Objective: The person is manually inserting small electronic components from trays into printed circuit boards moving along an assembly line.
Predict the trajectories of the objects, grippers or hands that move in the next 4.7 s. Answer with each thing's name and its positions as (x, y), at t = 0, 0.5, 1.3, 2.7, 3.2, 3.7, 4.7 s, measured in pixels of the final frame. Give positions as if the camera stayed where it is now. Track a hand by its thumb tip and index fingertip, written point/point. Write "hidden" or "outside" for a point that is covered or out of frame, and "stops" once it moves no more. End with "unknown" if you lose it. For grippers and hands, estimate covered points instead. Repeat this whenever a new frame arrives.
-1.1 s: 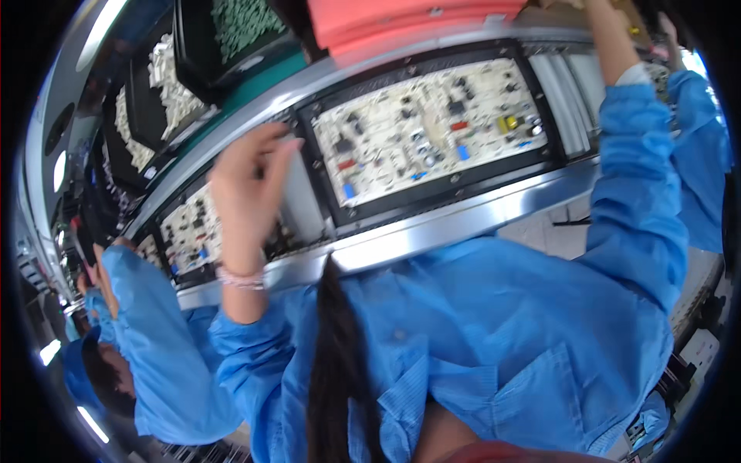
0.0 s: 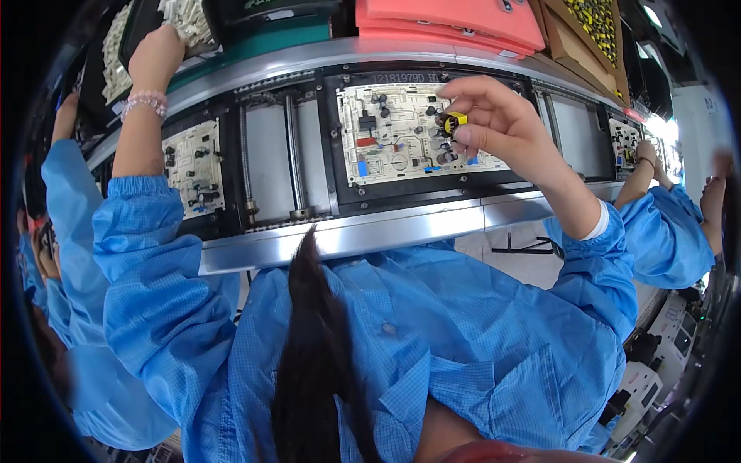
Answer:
yellow and black transformer: (453, 122) (399, 159) (387, 155) (396, 148) stops
left hand: (183, 38)/(172, 42) (176, 52)/(173, 52) (170, 189)/(167, 177) (151, 180)/(148, 179) (152, 173)/(148, 173) (155, 174)/(149, 174) (202, 35)/(201, 33)
right hand: (461, 137)/(438, 103) (431, 154)/(407, 131) (429, 152)/(416, 134) (464, 3)/outside unknown

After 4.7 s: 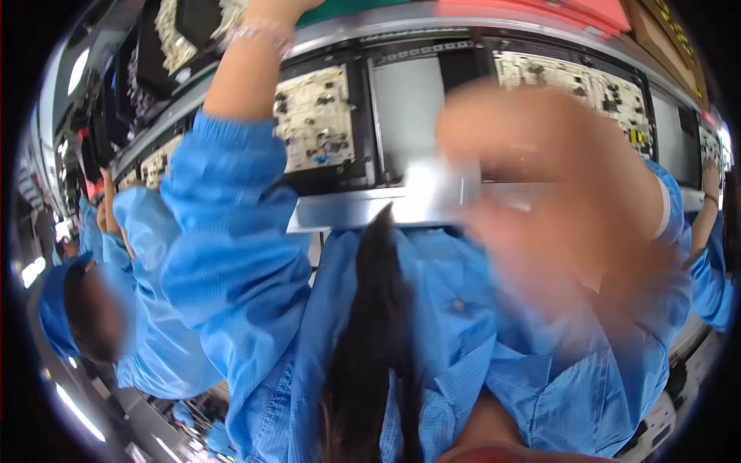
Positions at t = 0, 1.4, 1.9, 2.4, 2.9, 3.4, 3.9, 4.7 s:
left hand: outside (256, 177)/(251, 165) (255, 187)/(251, 176) (260, 174)/(260, 165) (271, 145)/(269, 126) (270, 139)/(262, 133) (276, 140)/(281, 133) (237, 89)/(234, 83)
right hand: (513, 156)/(499, 123) (322, 101)/(322, 102) (318, 110)/(314, 109) (343, 104)/(343, 105) (337, 97)/(338, 93) unknown

